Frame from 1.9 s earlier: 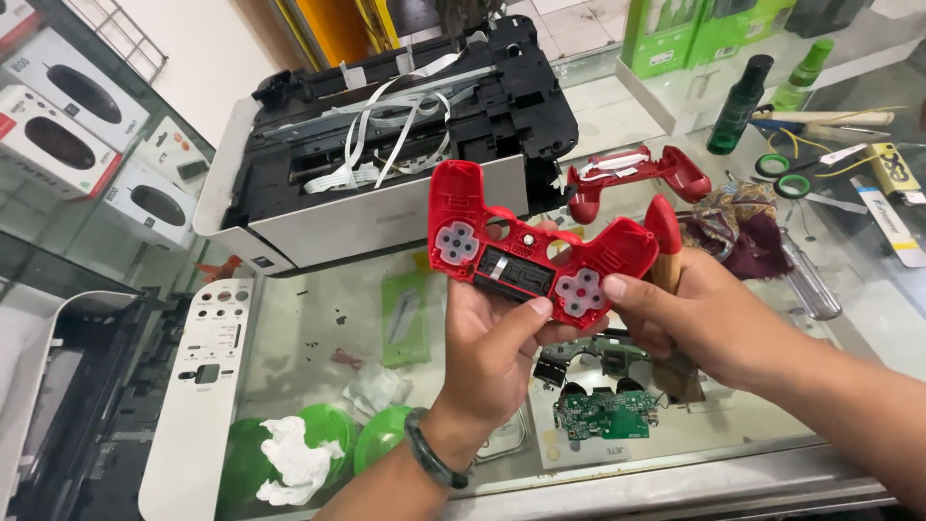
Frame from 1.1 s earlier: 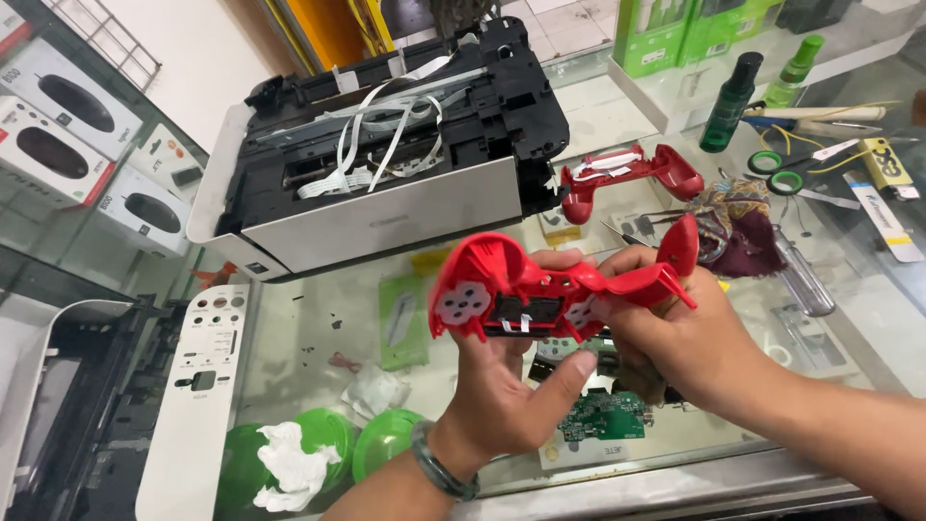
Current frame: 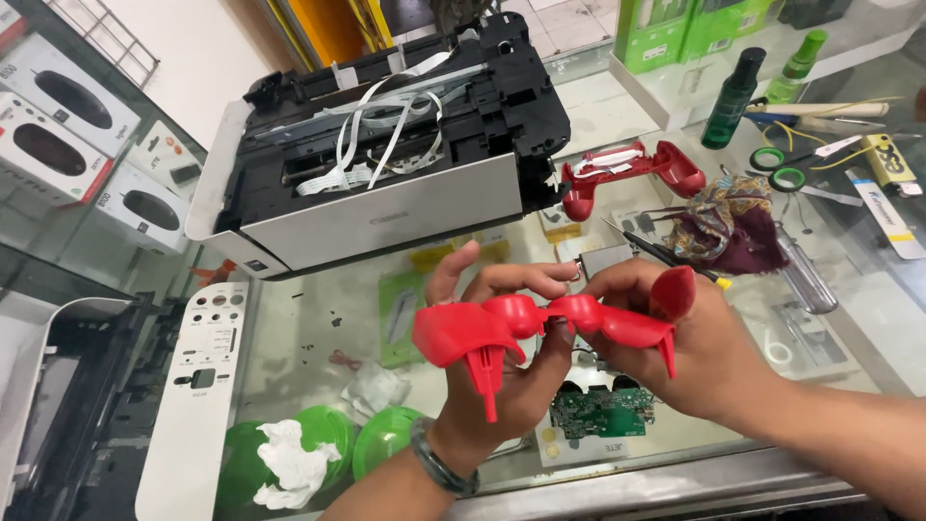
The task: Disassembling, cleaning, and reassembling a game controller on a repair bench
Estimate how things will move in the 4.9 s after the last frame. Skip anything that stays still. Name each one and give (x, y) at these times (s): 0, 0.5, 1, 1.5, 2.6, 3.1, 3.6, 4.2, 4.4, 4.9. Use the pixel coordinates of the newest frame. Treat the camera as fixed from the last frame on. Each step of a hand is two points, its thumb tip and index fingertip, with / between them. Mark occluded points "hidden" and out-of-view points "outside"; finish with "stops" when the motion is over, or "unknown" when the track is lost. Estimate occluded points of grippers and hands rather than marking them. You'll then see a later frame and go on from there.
red controller front shell: (538, 321) (539, 315) (525, 281) (523, 286) (515, 383) (510, 300) (448, 235) (498, 240) (498, 238) (515, 253)
wooden brush with red tip: (670, 304) (685, 296) (671, 299) (671, 304) (708, 299) (649, 272) (648, 342) (636, 282) (659, 236) (652, 253)
left hand: (566, 324)/(487, 250) (563, 322)/(537, 288) (565, 317)/(510, 251) (566, 323)/(508, 256) (538, 391)/(516, 340) (526, 292)/(512, 274) (486, 249)/(479, 226) (520, 264)/(530, 256) (514, 261)/(533, 259) (521, 269)/(540, 245)
right hand: (599, 342)/(593, 304) (605, 326)/(604, 301) (602, 309)/(603, 320) (596, 321)/(597, 326) (649, 327)/(602, 283) (601, 250)/(572, 304) (603, 304)/(585, 287) (597, 266)/(592, 246) (625, 219)/(626, 219) (578, 267)/(574, 223)

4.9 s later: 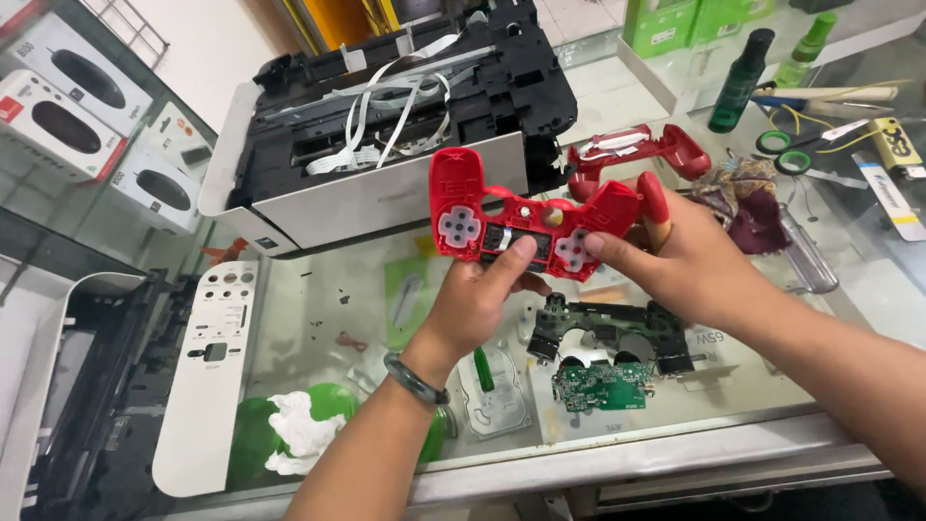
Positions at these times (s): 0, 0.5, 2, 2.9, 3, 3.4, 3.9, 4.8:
red controller front shell: (524, 229) (538, 220) (547, 207) (549, 222) (550, 225) (550, 242) (558, 262) (555, 264)
wooden brush with red tip: (658, 229) (676, 218) (679, 229) (676, 215) (676, 215) (676, 225) (688, 224) (680, 225)
left hand: (529, 243)/(549, 221) (543, 258)/(527, 200) (462, 221)/(499, 193) (491, 232)/(486, 183) (481, 236)/(480, 191) (463, 245)/(485, 203) (493, 248)/(512, 201) (493, 282)/(518, 219)
right hand: (585, 242)/(582, 200) (608, 223)/(606, 217) (664, 214)/(631, 184) (639, 196)/(612, 195) (639, 205)/(616, 204) (639, 224)/(613, 210) (656, 238)/(619, 228) (648, 237)/(617, 231)

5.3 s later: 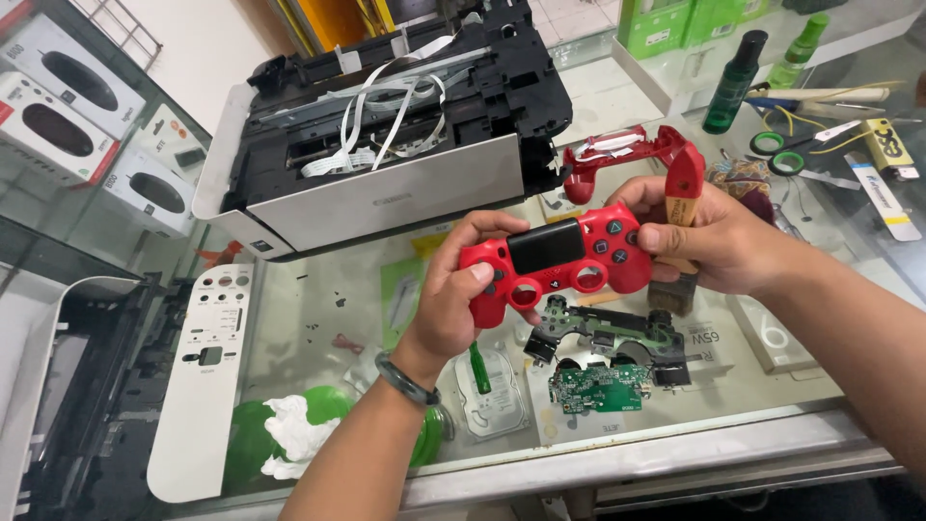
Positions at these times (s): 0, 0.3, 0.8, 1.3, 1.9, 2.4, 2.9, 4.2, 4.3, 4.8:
red controller front shell: (553, 262) (552, 262) (535, 214) (517, 222) (530, 236) (529, 241) (526, 239) (519, 222) (519, 220) (497, 211)
wooden brush with red tip: (677, 224) (676, 224) (677, 279) (679, 294) (648, 277) (651, 292) (658, 298) (606, 304) (605, 306) (636, 258)
left hand: (494, 270)/(522, 231) (494, 271)/(522, 232) (490, 220)/(471, 172) (512, 254)/(504, 182) (557, 282)/(525, 196) (560, 288)/(526, 201) (560, 286)/(526, 209) (539, 258)/(518, 206) (536, 257)/(518, 203) (514, 232)/(524, 208)
right hand: (644, 239)/(616, 231) (641, 239)/(615, 228) (609, 253)/(604, 231) (631, 229)/(601, 234) (595, 261)/(602, 218) (599, 251)/(600, 224) (599, 251)/(604, 237) (631, 249)/(587, 244) (633, 249)/(587, 249) (626, 251)/(581, 214)

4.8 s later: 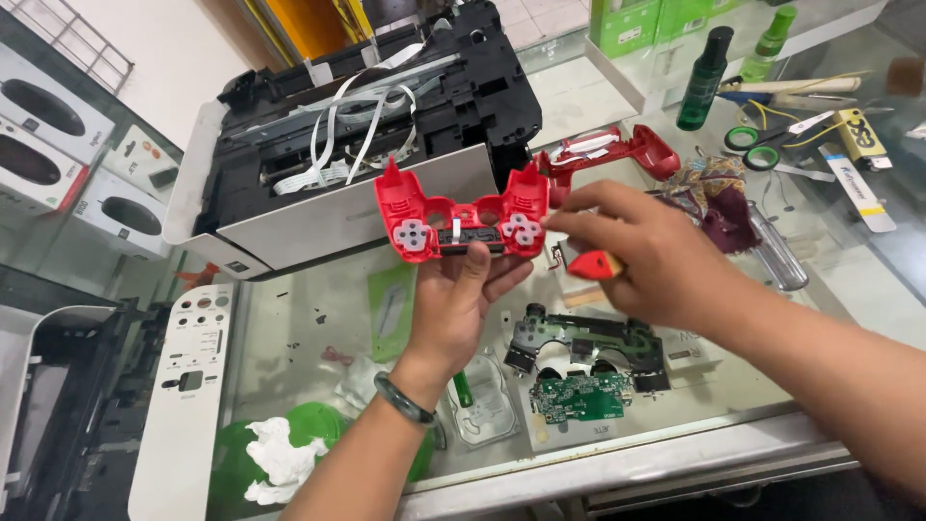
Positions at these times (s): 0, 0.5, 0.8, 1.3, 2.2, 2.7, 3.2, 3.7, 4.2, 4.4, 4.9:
red controller front shell: (464, 223) (449, 214) (450, 215) (452, 213) (474, 218) (481, 223) (488, 224) (502, 229) (535, 217) (531, 223) (534, 248)
wooden brush with red tip: (605, 265) (614, 301) (621, 314) (612, 321) (651, 221) (591, 268) (587, 295) (613, 301) (663, 197) (653, 197) (640, 194)
black controller inner frame with green circuit board: (584, 363) (584, 363) (581, 362) (580, 384) stops
left hand: (480, 244)/(494, 218) (461, 236)/(488, 213) (464, 238)/(483, 214) (464, 245)/(480, 208) (487, 244)/(493, 207) (513, 261)/(517, 238) (505, 255)/(509, 218) (510, 253)/(484, 219) (502, 246)/(501, 248) (505, 250)/(480, 261) (521, 281)/(477, 210)
right hand: (595, 258)/(547, 222) (599, 358)/(626, 318) (603, 350)/(647, 328) (632, 361)/(625, 342) (590, 239)/(576, 238) (570, 267)/(550, 252) (569, 246)/(560, 245) (581, 321)/(567, 243) (608, 184)/(610, 184) (600, 188)/(603, 187) (590, 199)/(593, 197)

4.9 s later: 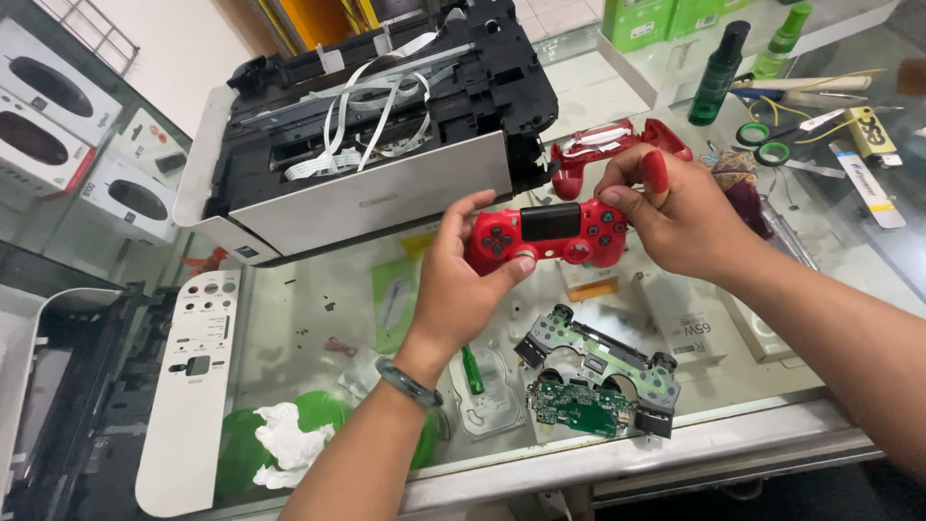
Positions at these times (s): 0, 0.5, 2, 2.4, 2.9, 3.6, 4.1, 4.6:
red controller front shell: (548, 234) (546, 226) (538, 207) (537, 202) (581, 207) (588, 210) (593, 250) (596, 290)
wooden brush with red tip: (655, 182) (692, 176) (693, 211) (727, 147) (644, 242) (644, 247) (651, 211) (772, 154)
left hand: (535, 267)/(492, 196) (528, 253)/(501, 204) (520, 237)/(485, 206) (503, 244)/(469, 206) (538, 256)/(509, 226) (550, 261)/(518, 226) (547, 288)/(500, 271) (534, 324)/(541, 341)
right hand: (606, 186)/(609, 185) (640, 165)/(641, 164) (614, 207)/(607, 206) (665, 142)/(657, 144) (591, 249)/(593, 235) (591, 253)/(598, 249) (595, 200)/(585, 185) (681, 173)/(666, 165)

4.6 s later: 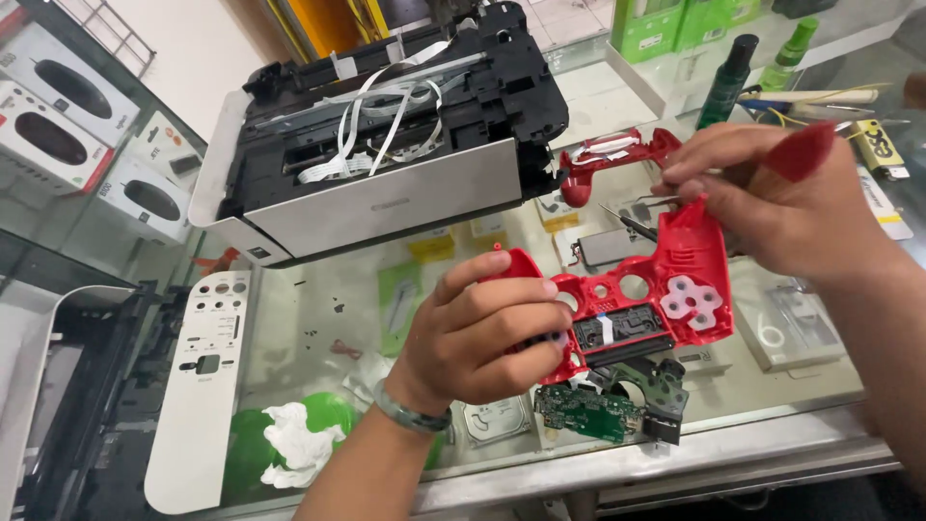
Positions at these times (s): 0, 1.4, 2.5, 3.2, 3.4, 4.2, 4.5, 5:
red controller front shell: (608, 302) (614, 317) (623, 317) (629, 320) (628, 320) (611, 291) (593, 278) (578, 264)
wooden brush with red tip: (781, 171) (674, 337) (703, 334) (715, 331) (710, 341) (867, 199) (711, 210) (699, 207)
left hand: (546, 335)/(552, 352) (582, 341)/(583, 347) (582, 346)/(584, 351) (580, 350)/(583, 355) (581, 349)/(582, 357) (552, 311)/(555, 323) (542, 283)/(536, 302) (564, 343)/(486, 188)
right hand: (690, 188)/(675, 179) (654, 284)/(621, 297) (661, 302)/(634, 318) (667, 313)/(634, 305) (660, 306)/(635, 309) (879, 84)/(836, 75) (647, 209)/(696, 248) (640, 204)/(639, 229)

